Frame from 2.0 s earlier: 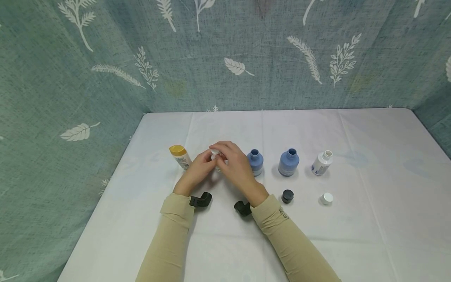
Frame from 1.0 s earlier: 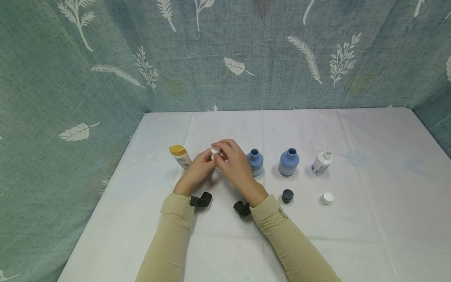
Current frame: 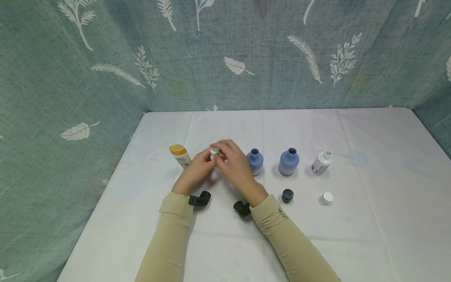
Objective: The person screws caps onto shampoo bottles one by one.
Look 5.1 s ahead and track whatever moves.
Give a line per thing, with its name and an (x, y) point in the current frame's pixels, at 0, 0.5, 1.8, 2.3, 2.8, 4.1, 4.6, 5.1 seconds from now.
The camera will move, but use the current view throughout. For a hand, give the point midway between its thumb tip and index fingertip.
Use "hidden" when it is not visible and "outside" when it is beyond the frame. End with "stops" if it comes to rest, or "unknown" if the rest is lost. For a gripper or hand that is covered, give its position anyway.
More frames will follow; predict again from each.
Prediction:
black bottle cap: hidden hidden hidden (255, 195) (255, 195) (257, 189) (264, 166) (262, 153)
left hand: (213, 154) (214, 154) (210, 129) (238, 139) (249, 151) (249, 156) stops
right hand: (205, 151) (204, 151) (231, 126) (255, 137) (260, 166) (247, 186) (254, 163) (252, 149)

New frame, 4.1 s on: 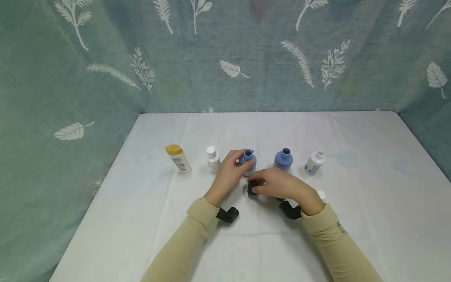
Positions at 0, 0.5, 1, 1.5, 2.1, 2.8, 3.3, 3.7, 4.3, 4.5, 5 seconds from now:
black bottle cap: (252, 188) (260, 165) (258, 152) (251, 148) (246, 153) stops
right hand: (243, 185) (250, 162) (248, 149) (242, 146) (236, 152) stops

